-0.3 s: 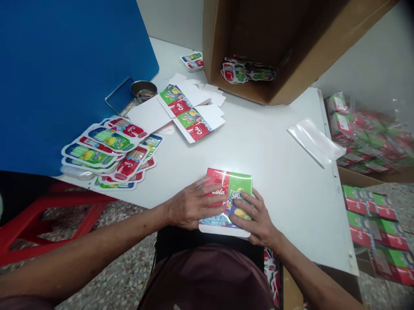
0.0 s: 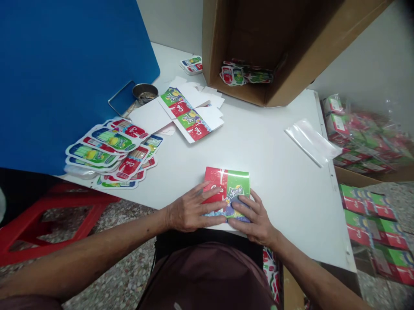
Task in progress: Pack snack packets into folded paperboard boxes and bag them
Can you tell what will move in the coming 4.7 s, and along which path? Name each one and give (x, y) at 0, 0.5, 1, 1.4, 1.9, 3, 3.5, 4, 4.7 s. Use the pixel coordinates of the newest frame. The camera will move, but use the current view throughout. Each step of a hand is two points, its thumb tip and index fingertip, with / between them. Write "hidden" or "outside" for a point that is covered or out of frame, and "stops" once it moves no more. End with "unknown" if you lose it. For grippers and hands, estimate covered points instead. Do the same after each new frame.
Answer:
red and green paperboard snack box: (227, 195) (227, 194) (226, 184) (228, 165) (226, 172) (225, 169) (233, 163) stops
clear plastic bag: (313, 142) (313, 142) (313, 142) (313, 142) (313, 142) (313, 142) (313, 142) (312, 138) (265, 156)
left hand: (209, 222)/(225, 225) (210, 229)/(225, 215) (218, 205)/(226, 194) (223, 156)/(227, 149) (217, 192)/(227, 180) (212, 188)/(217, 178) (219, 180)/(227, 174) (218, 180)/(227, 174) (221, 182)/(227, 175)
right hand: (239, 230)/(229, 226) (235, 221)/(232, 217) (243, 207)/(238, 196) (243, 161)/(237, 149) (242, 193)/(240, 182) (235, 194)/(245, 170) (266, 179)/(268, 164) (308, 146)/(303, 144) (258, 165)/(252, 170)

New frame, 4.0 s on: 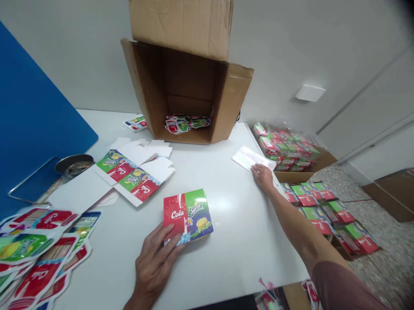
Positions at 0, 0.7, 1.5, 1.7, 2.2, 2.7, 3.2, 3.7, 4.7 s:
clear plastic bag: (254, 161) (215, 197) (251, 206) (241, 225) (241, 244) (239, 275) (240, 297) (247, 292) outside
left hand: (175, 244)/(180, 235) (177, 248)/(178, 239) (220, 227)/(193, 171) (233, 211)/(228, 203) (222, 241)/(228, 238) (213, 288)/(215, 293) (203, 308)/(205, 260) (209, 307)/(209, 297) (208, 307)/(214, 302)
right hand: (253, 169)/(250, 168) (210, 211)/(208, 216) (267, 219)/(266, 221) (267, 250)/(264, 254) (279, 230)/(255, 236) (274, 275)/(266, 248) (291, 295)/(281, 292) (297, 282)/(289, 289) (324, 257)/(302, 250)

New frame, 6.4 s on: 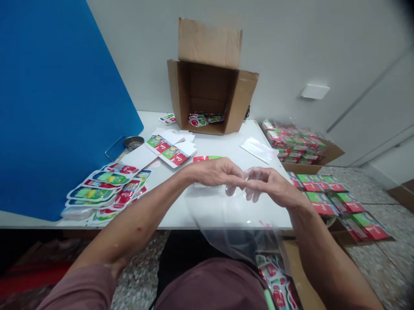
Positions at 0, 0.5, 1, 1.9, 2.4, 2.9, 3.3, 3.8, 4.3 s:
clear plastic bag: (234, 215) (238, 192) (229, 206) (215, 195) (237, 199) (241, 196) (237, 192) (227, 190) (215, 215)
left hand: (248, 185)/(241, 194) (226, 252)/(239, 268) (216, 212)/(219, 218) (213, 213)/(215, 213) (234, 221)/(236, 213) (230, 151)/(250, 152) (240, 181)/(237, 190) (205, 170)/(209, 178) (200, 188)/(202, 192)
right hand: (248, 181)/(242, 182) (276, 170)/(269, 177) (262, 204)/(258, 206) (263, 196)/(257, 192) (264, 194)/(263, 198) (271, 184)/(270, 187) (262, 186)/(262, 188) (259, 184)/(256, 187) (243, 182)/(241, 185)

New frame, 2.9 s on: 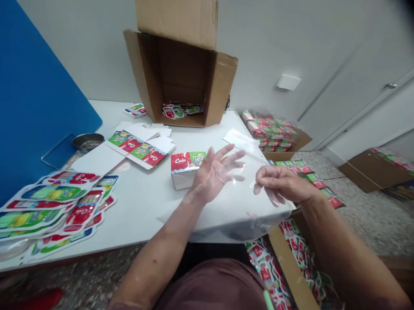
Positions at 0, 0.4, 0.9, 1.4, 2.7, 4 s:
clear plastic bag: (230, 198) (225, 193) (213, 193) (201, 221) (192, 176) (193, 171)
left hand: (213, 148)/(236, 148) (228, 182)/(225, 192) (184, 173)/(190, 182) (180, 194)/(184, 197) (170, 153)/(171, 152) unknown
right hand: (259, 181)/(258, 183) (250, 183)/(249, 185) (246, 181)/(244, 184) (229, 180)/(227, 183) (204, 145)/(204, 149) (208, 168)/(210, 161)

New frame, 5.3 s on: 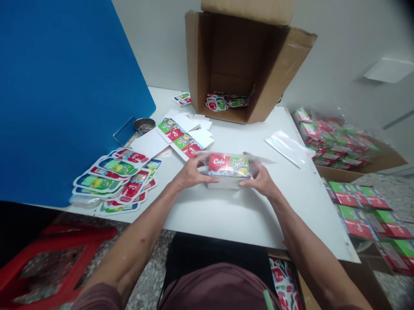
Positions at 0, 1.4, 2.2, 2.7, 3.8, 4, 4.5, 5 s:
red and green paperboard snack box: (229, 171) (228, 170) (223, 169) (235, 172) (239, 178) (239, 187) stops
clear plastic bag: (230, 170) (229, 169) (230, 171) (235, 166) (240, 169) (239, 180) (235, 191) (234, 192)
left hand: (218, 181)/(218, 156) (217, 186)/(216, 166) (231, 182)/(233, 175) (249, 205)/(247, 201) (226, 137)/(231, 139) (226, 151)/(228, 151) (221, 153)/(227, 156) (223, 163)/(231, 163)
right hand: (239, 182)/(242, 154) (231, 187)/(234, 165) (257, 157)/(256, 164) (233, 140)/(235, 142) (267, 140)/(268, 145) (265, 150)/(267, 155) (232, 168)/(221, 165) (226, 159)/(218, 157)

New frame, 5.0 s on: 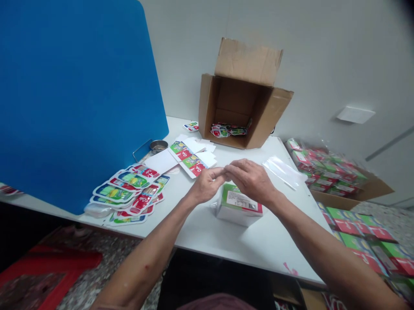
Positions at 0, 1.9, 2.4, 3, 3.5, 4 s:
clear plastic bag: (238, 200) (246, 194) (248, 192) (247, 191) (246, 196) (243, 205)
left hand: (229, 176)/(235, 176) (222, 173)/(223, 169) (220, 172)/(220, 166) (232, 172)/(228, 166) (222, 173)/(224, 170) (213, 192)/(213, 203)

